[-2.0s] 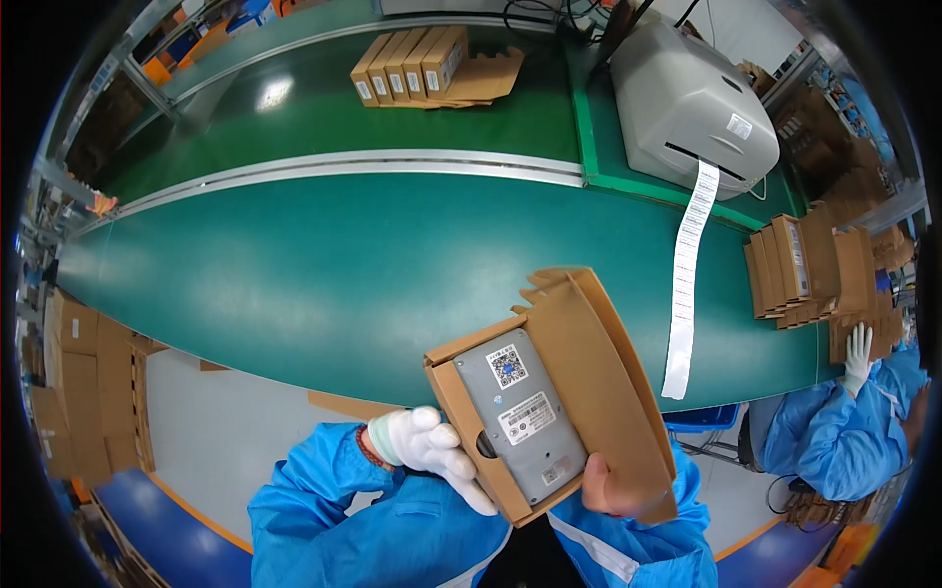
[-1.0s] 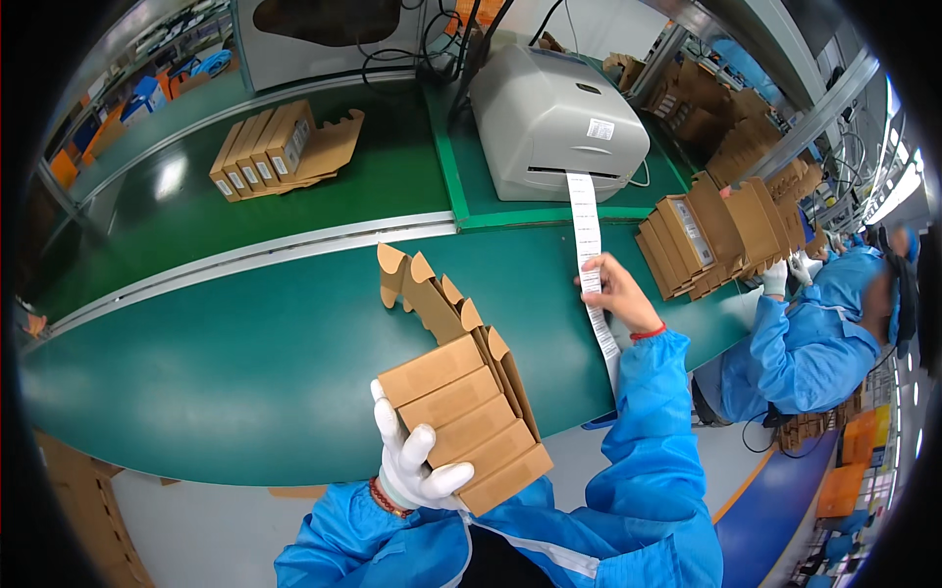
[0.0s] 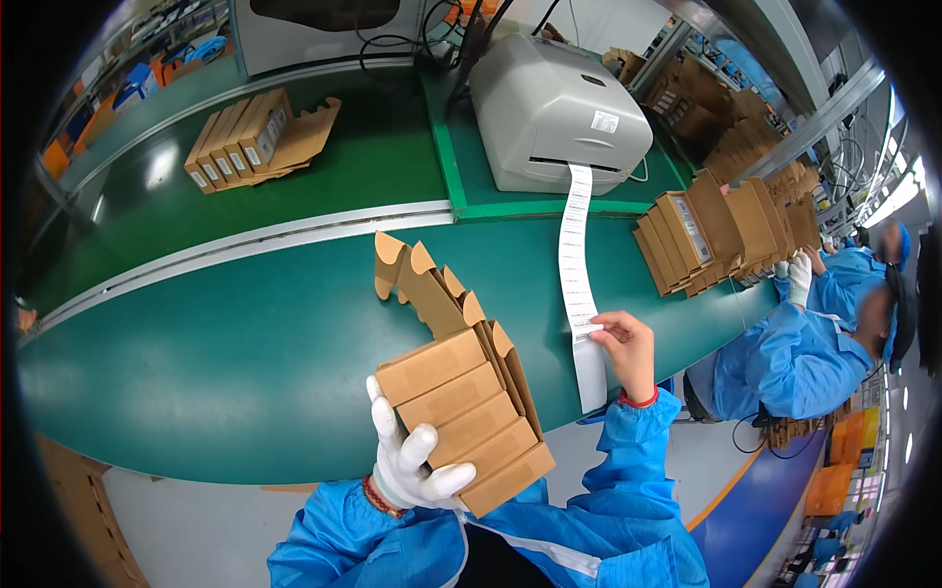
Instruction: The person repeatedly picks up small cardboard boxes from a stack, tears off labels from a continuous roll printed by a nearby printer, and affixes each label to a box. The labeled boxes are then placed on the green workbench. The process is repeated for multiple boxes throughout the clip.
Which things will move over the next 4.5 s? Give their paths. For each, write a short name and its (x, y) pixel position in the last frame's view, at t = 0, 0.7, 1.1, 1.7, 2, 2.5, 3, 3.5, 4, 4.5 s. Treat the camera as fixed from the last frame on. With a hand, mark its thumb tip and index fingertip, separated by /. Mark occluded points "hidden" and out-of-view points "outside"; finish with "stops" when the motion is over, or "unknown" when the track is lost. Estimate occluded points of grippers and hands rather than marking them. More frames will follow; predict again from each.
stack of five small cardboard boxes: (462, 400) (465, 388) (469, 383) (470, 372) (481, 367) (482, 366) (485, 366) (488, 363) (485, 358) (490, 351)
white printed label strip: (575, 287) (557, 249) (557, 249) (557, 249) (557, 249) (594, 261) (612, 264) (615, 258) (617, 246) (622, 243)
white barcode label: (587, 328) (518, 380) (455, 348) (457, 332) (461, 337) (451, 338) (451, 337) (456, 333) (461, 329) (466, 324)
white barcode label: hidden hidden hidden hidden hidden hidden (623, 317) (626, 313) (636, 306) (637, 292)
left hand: (487, 482)/(473, 465) (493, 480)/(488, 450) (506, 476)/(502, 437) (501, 461)/(499, 426) (505, 453)/(498, 419) (503, 444)/(493, 420) (500, 434)/(498, 417) (507, 441)/(502, 415) (510, 447)/(501, 414) (514, 437)/(505, 405)
right hand: (592, 335)/(594, 320) (539, 376)/(542, 366) (468, 341)/(473, 332) (477, 327)/(466, 280) (571, 253)/(584, 229) (585, 274)/(585, 234) (621, 329)/(625, 309) (640, 320)/(637, 310) (654, 314)/(645, 302) (657, 298)/(649, 285)

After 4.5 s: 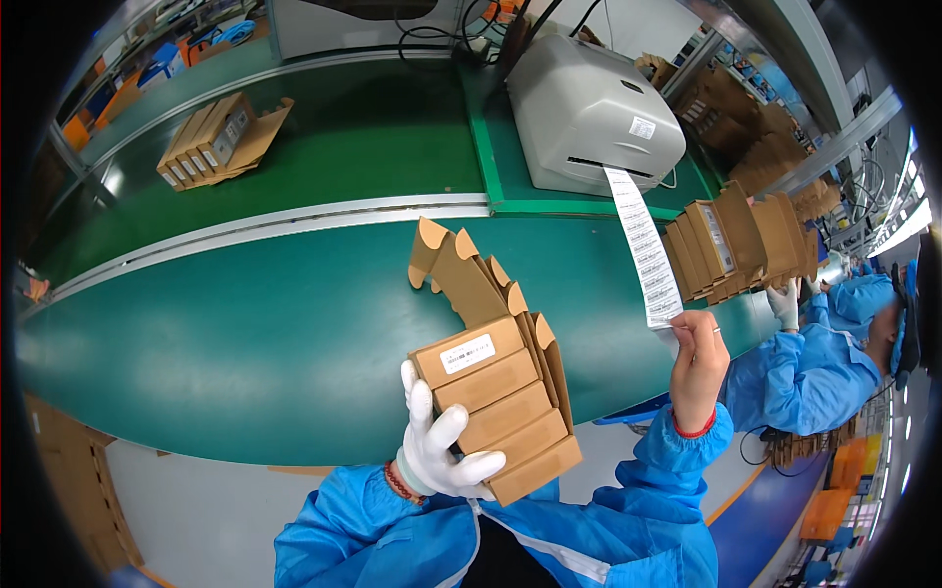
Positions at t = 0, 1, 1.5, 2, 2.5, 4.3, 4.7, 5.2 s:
white printed label strip: (652, 265) (599, 271) stops
white barcode label: (664, 322) (563, 362) (486, 387) (483, 384) (488, 379) stops
right hand: (685, 331)/(680, 317) (596, 386)/(601, 380) (497, 383)/(503, 373) (489, 378)/(501, 364) (607, 286)/(623, 259) (522, 410)/(526, 399) (515, 408)/(524, 404) (631, 264)/(654, 259)

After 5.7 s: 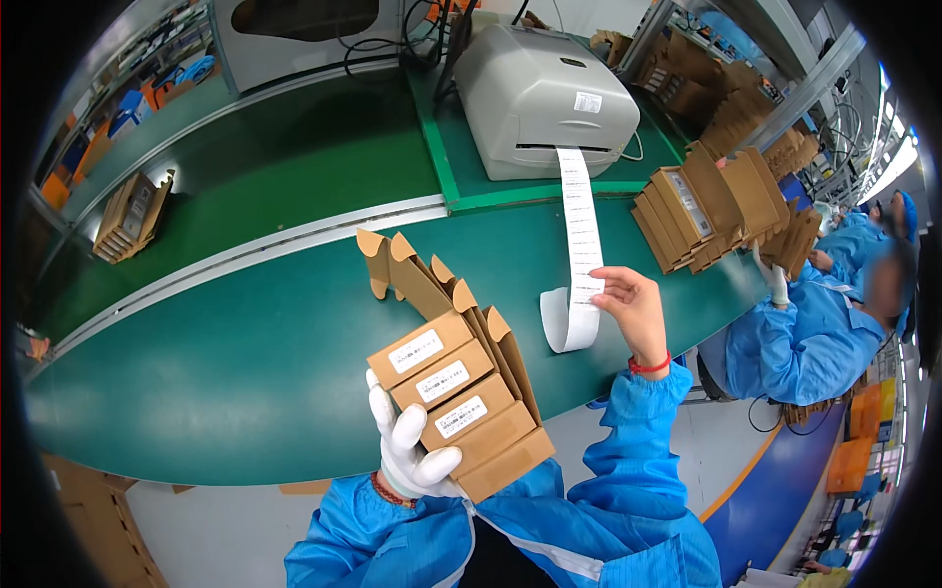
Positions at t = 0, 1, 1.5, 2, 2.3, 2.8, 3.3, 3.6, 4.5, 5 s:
white printed label strip: (584, 257) (567, 261) (567, 261) (567, 261) (567, 261) (574, 268) (606, 267) (618, 255) (579, 268) (579, 268)
white barcode label: (589, 290) (601, 378) (482, 460) (492, 451) stops
white barcode label: hidden hidden hidden hidden hidden hidden (615, 298) (635, 295) (513, 483) (515, 482)
left hand: (491, 471)/(460, 447) (494, 482)/(466, 453) (478, 496)/(453, 466) (475, 470)/(451, 456) (475, 464)/(454, 451) (483, 464)/(456, 445) (486, 473)/(460, 448) (488, 479)/(463, 450) (487, 476)/(458, 454) (471, 500)/(454, 452)
right hand: (591, 301)/(591, 273) (607, 393)/(612, 394) (492, 454)/(506, 445) (559, 372)/(582, 343) (603, 272)/(616, 249) (583, 306)/(587, 276) (615, 306)/(615, 298) (638, 320)/(643, 296) (506, 479)/(514, 465) (523, 457)/(538, 441)

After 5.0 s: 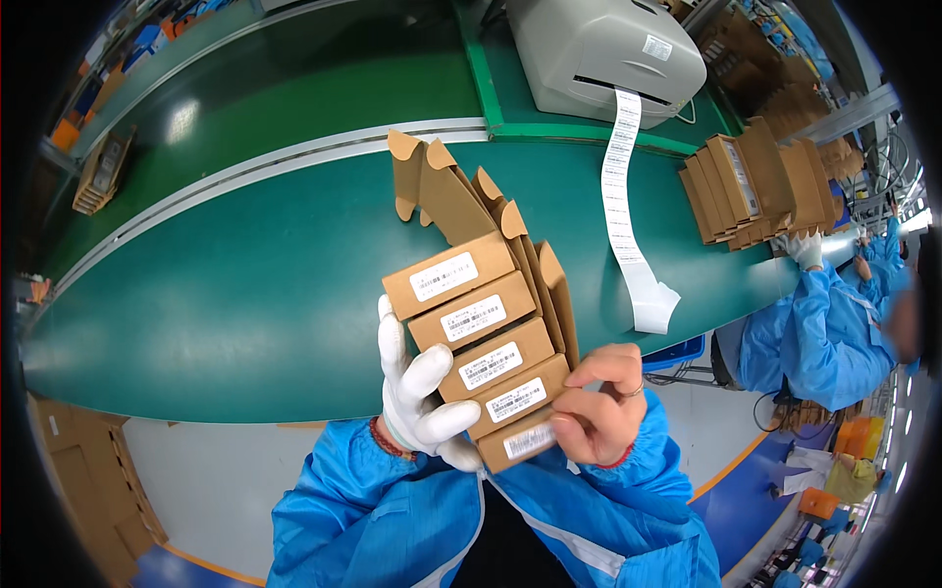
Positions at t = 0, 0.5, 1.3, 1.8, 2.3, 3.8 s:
stack of five small cardboard boxes: (481, 326) (483, 341) (477, 331) (486, 336) (467, 330) (459, 300)
white barcode label: (443, 276) (439, 268) (444, 280) (451, 282) (438, 279) (429, 239)
white barcode label: (473, 318) (468, 317) (475, 324) (477, 326) (466, 322) (457, 277)
white barcode label: (490, 366) (483, 365) (489, 375) (490, 379) (482, 375) (472, 325)
white barcode label: (515, 400) (503, 402) (516, 413) (510, 413) (502, 413) (491, 363)
white barcode label: (528, 440) (527, 446) (524, 456) (517, 452) (509, 447) (506, 397)
left hand: (479, 451)/(471, 403) (471, 455)/(474, 406) (472, 460)/(462, 390) (450, 468)/(463, 398) (458, 466)/(460, 413) (490, 375)/(441, 324)
right hand: (540, 414)/(559, 401) (588, 500)/(579, 479) (565, 423)/(570, 387) (582, 494)/(569, 473) (542, 418)/(550, 330) (438, 209)/(442, 178)

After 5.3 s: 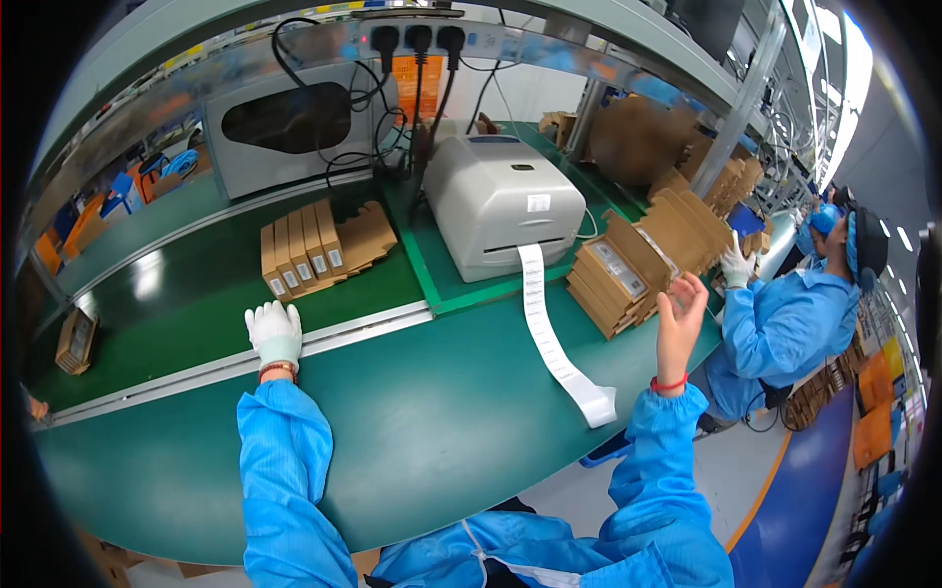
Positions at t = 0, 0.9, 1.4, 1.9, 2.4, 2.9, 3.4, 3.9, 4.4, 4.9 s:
stack of four small cardboard boxes: (670, 250) (649, 248) (637, 304) (477, 465) (474, 485) (499, 472) (472, 458) (473, 452) (480, 445) (481, 439)
white printed label strip: (543, 338) (543, 338) (543, 338) (543, 338) (543, 338) (543, 338) (543, 338) (556, 323) (573, 303) (525, 314)
white barcode label: hidden hidden hidden hidden hidden hidden hidden (572, 348) (601, 342) (461, 425)
left hand: (290, 304)/(280, 314) (337, 376)/(321, 359) (497, 514)/(489, 491) (488, 539)/(492, 535) (490, 541)/(489, 547) (506, 528)/(471, 481) (427, 481)/(409, 434) (482, 479)/(435, 440) (490, 477)/(447, 438) (489, 475)/(448, 436)
right hand: (662, 293)/(683, 275) (619, 282)/(625, 283) (682, 326)/(677, 313) (532, 476)/(531, 443) (533, 509)/(517, 477) (542, 453)/(536, 436) (599, 381)/(602, 353) (579, 352)/(573, 340) (618, 338)/(616, 335) (476, 420)/(477, 411)

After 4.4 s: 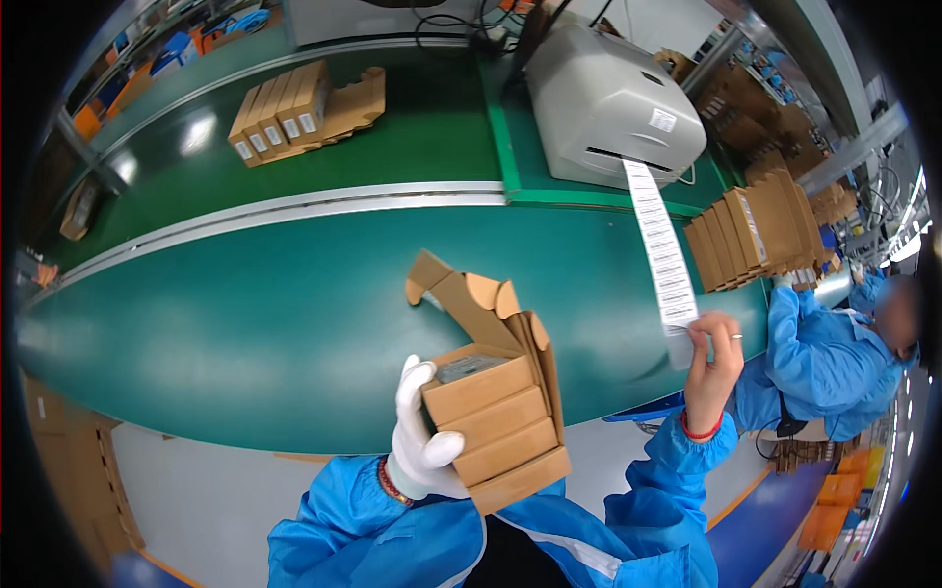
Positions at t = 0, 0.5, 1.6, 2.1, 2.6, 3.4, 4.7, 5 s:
stack of four small cardboard boxes: (493, 416) (498, 405) (508, 388) (506, 381) (512, 372) (524, 361) hidden hidden
white printed label strip: (667, 265) (605, 255) (605, 255) (605, 255) (628, 250) (611, 237) (644, 249) (668, 229)
white barcode label: (680, 326) (478, 393) (495, 366) (491, 359) (499, 352) (517, 345) hidden hidden
white barcode label: hidden hidden hidden hidden (624, 273) (525, 363) hidden hidden
left hand: (491, 450)/(453, 393) (489, 443)/(454, 386) (510, 444)/(477, 395) (508, 430)/(476, 382) (511, 417)/(482, 375) (521, 423)/(499, 372) unknown
right hand: (700, 330)/(701, 326) (501, 391)/(508, 380) (648, 272)/(663, 265) (621, 279)/(636, 261) (626, 278)/(631, 269) (536, 362)/(548, 352) (648, 264)/(651, 254) (684, 282)/(690, 267)

